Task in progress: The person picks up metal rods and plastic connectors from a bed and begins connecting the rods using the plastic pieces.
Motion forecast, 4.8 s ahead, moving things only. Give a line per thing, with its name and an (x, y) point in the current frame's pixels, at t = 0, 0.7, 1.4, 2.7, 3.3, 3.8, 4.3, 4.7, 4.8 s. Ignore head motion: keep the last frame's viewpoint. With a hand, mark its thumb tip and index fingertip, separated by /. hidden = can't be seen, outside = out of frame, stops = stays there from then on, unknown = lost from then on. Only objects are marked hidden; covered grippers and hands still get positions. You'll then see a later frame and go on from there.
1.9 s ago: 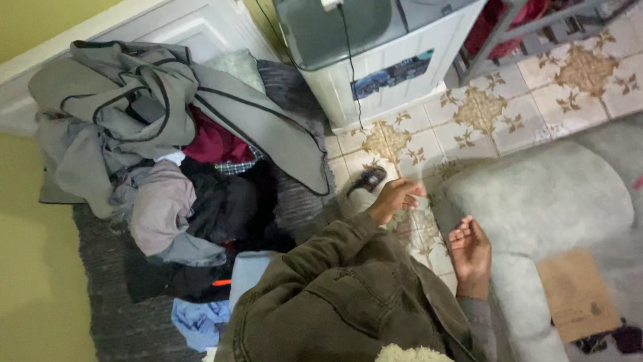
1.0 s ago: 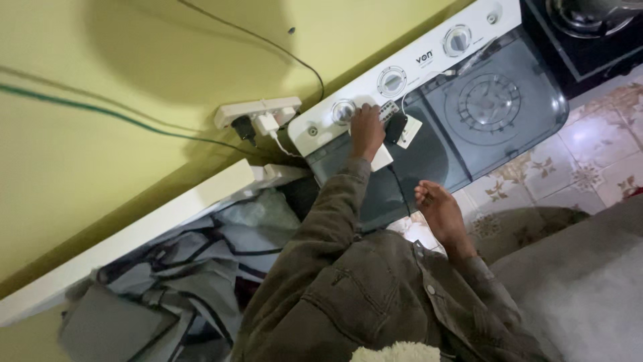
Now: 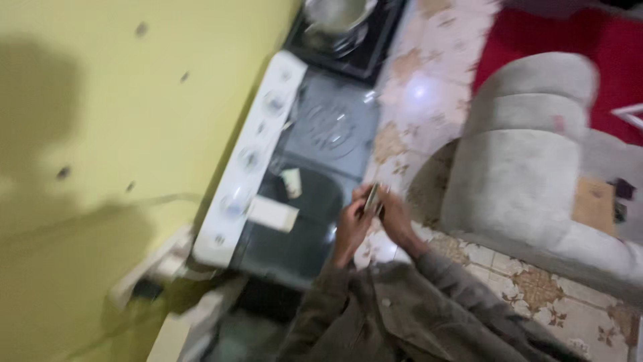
small white remote control: (373, 199) (588, 269) outside outside (534, 239) (457, 255) (302, 251) (275, 235) (268, 231)
left hand: (374, 207)/(373, 206) (572, 271)/(560, 278) (624, 293)/(612, 295) (594, 263)/(586, 267) (530, 260)/(521, 251) (458, 270)/(451, 257) (314, 254)/(318, 251) (281, 241)/(291, 237) (276, 236)/(290, 234)
right hand: (385, 186)/(362, 190) (594, 259)/(563, 244) outside outside (551, 234)/(519, 233) (467, 256)/(451, 265) (362, 251)/(353, 252) (333, 245)/(328, 247) (333, 241)/(329, 242)

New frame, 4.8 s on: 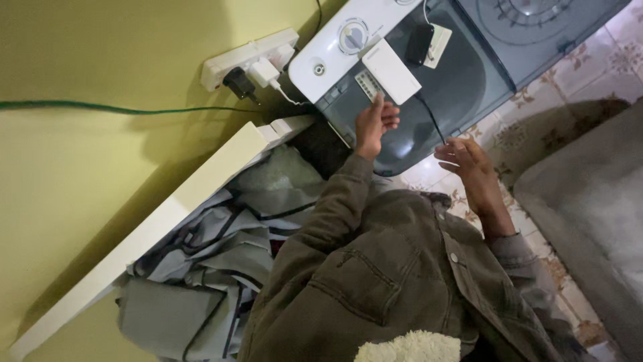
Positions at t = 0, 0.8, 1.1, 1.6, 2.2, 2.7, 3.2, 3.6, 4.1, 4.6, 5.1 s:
left hand: (379, 98)/(390, 104) (515, 181)/(511, 175) (596, 260)/(591, 253) outside outside outside outside outside outside outside outside
right hand: (461, 145)/(447, 143) (529, 190)/(513, 187) (607, 270)/(590, 260) outside outside outside outside outside outside outside outside

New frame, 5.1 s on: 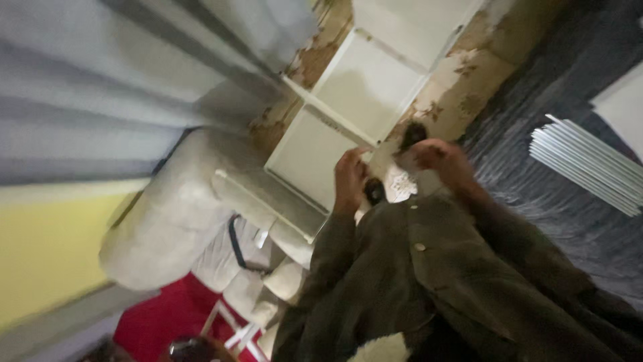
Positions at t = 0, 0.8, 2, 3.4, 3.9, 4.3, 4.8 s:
white fabric shelf panel: (412, 25) (412, 25) (378, 23) (385, 9) outside outside outside
left hand: (356, 152)/(365, 154) outside/(461, 3) (449, 14)/(445, 22) (479, 1)/(466, 4) outside/(460, 2) outside outside
right hand: (424, 150)/(414, 147) (482, 10)/(476, 21) (441, 10)/(427, 13) outside outside outside outside

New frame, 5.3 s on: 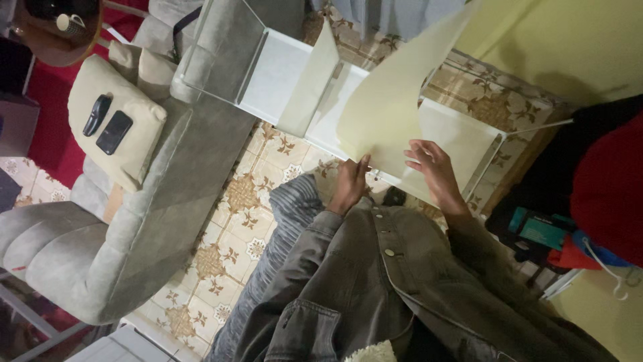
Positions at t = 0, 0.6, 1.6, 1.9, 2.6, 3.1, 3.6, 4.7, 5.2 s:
white fabric shelf panel: (397, 96) (339, 100) (281, 238) (313, 293) outside outside outside outside (324, 346)
left hand: (369, 156)/(367, 168) (330, 149)/(344, 150) (283, 280)/(301, 263) (314, 327)/(322, 311) outside outside outside (372, 318)/(376, 314) outside
right hand: (416, 146)/(412, 142) (396, 145)/(393, 140) (317, 204)/(319, 205) (325, 250)/(325, 251) (367, 357)/(368, 353) outside outside outside (343, 319)/(338, 317)

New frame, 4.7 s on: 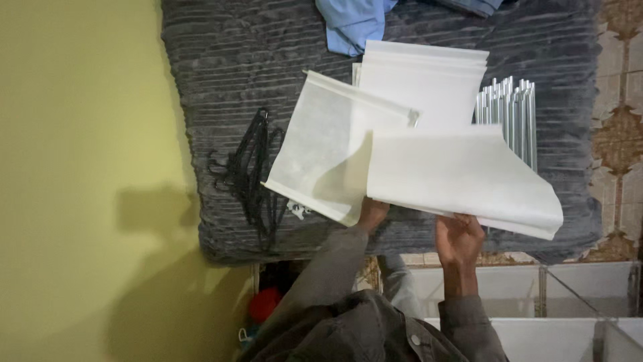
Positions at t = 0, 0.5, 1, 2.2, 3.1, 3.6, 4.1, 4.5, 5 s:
white fabric shelf panel: (457, 176) (433, 141) (414, 138) (398, 176) stops
white fabric panel with metal rod frame: (337, 146) (335, 134) (317, 135) (331, 162) (370, 210) (389, 247) (431, 229) (418, 250) (471, 286)
left hand: (389, 197)/(386, 198) (376, 179)/(375, 175) (351, 185)/(351, 178) (357, 211)/(355, 199) (339, 295)/(338, 277) (395, 322)/(396, 285) (367, 276)/(362, 275) (384, 354)/(390, 333) outside/(411, 358)
right hand: (462, 210)/(461, 198) (438, 202)/(442, 195) (410, 203)/(403, 201) (372, 216)/(355, 210) (394, 271)/(385, 259) (439, 331)/(427, 329) (505, 342)/(487, 341) (503, 294)/(492, 298) (495, 315)/(481, 301)

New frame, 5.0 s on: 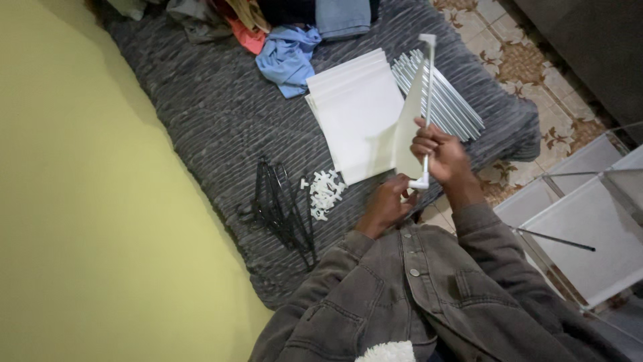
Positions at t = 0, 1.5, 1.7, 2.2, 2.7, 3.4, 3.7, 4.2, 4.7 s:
white fabric panel with metal rod frame: (414, 121) (438, 148) (434, 155) (414, 175) (386, 191) (381, 190) (382, 187) (386, 185) (392, 190)
left hand: (419, 196)/(415, 188) (349, 162)/(360, 161) (337, 167)/(347, 168) (328, 197)/(334, 196) (328, 213)/(335, 210) (316, 218)/(324, 214) (316, 216)/(322, 214) (319, 217)/(329, 217) (320, 213)/(326, 206)
right hand: (434, 124)/(420, 120) (493, 145)/(532, 125) (474, 150)/(500, 129) (435, 165)/(432, 162) (397, 199)/(386, 189) (374, 201)/(364, 193) (374, 197)/(365, 192) (380, 189)/(374, 186) (391, 189)/(388, 191)

